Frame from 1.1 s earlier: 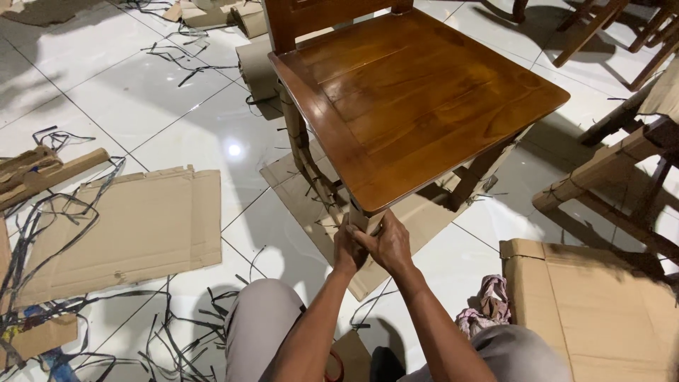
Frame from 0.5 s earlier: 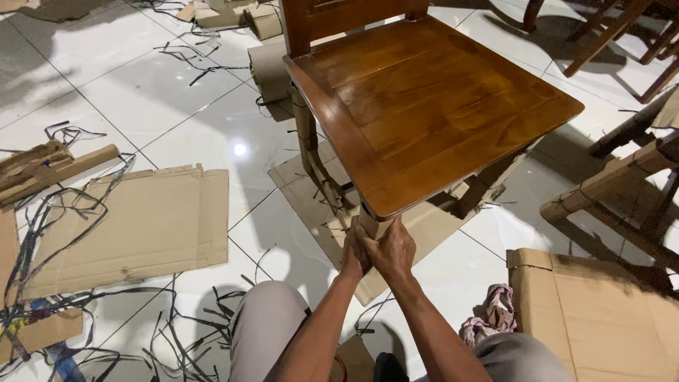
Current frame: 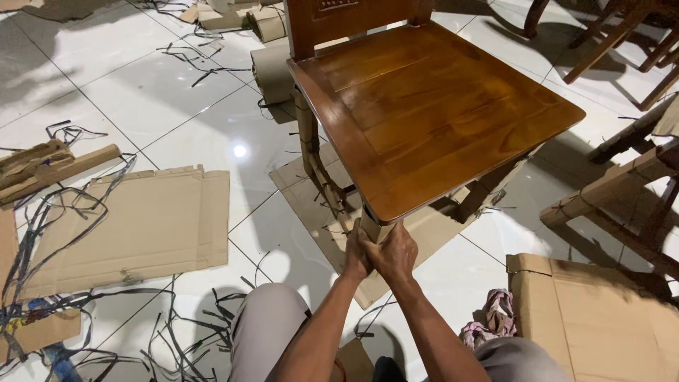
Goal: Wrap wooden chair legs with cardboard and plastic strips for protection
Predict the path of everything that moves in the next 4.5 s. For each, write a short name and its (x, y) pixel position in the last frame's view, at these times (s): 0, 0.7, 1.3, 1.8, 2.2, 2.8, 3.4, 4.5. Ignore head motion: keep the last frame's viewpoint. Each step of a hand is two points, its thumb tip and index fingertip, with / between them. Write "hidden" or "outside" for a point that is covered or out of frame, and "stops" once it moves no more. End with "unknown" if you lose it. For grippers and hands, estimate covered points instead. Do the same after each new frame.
brown cardboard sleeve: (372, 230) (374, 234) (372, 235) (372, 234) (371, 235) (373, 232) (375, 229) (374, 248)
left hand: (356, 212)/(373, 213) (371, 230)/(375, 226) (371, 231)/(374, 220) (388, 245)/(362, 225) (387, 251)/(372, 234) (374, 236)/(374, 223) (379, 232)/(374, 213) (364, 275)/(352, 237)
right hand: (360, 241)/(384, 225) (365, 245)/(368, 223) (364, 247)/(363, 228) (364, 244)/(363, 223) (364, 248)/(365, 225) (365, 243)/(375, 220) (366, 238)/(384, 222) (361, 265)/(399, 245)

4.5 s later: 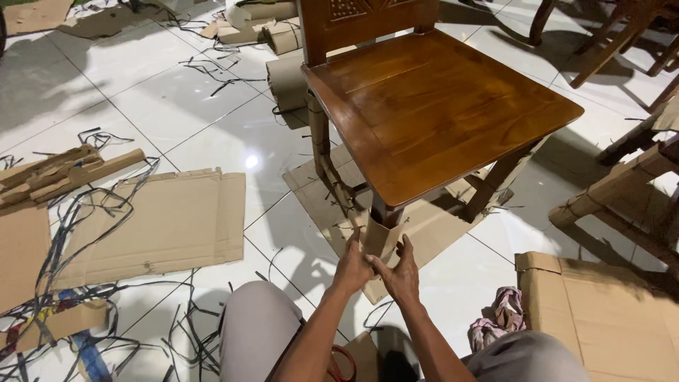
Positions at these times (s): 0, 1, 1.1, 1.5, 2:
brown cardboard sleeve: (380, 241) (374, 228) stops
red-handled scissors: (342, 363) (310, 334) (312, 335) (323, 350) (337, 368)
black plastic strip: hidden hidden hidden (280, 327) (266, 315)
left hand: (370, 266)/(359, 231) (253, 331)/(252, 316) (262, 349)/(266, 326) (284, 369)/(284, 349) (264, 371)/(257, 351)
right hand: (368, 256)/(405, 237) (319, 343)/(320, 330) (315, 338)/(324, 330) (295, 324)/(300, 310) (284, 325)/(281, 318)

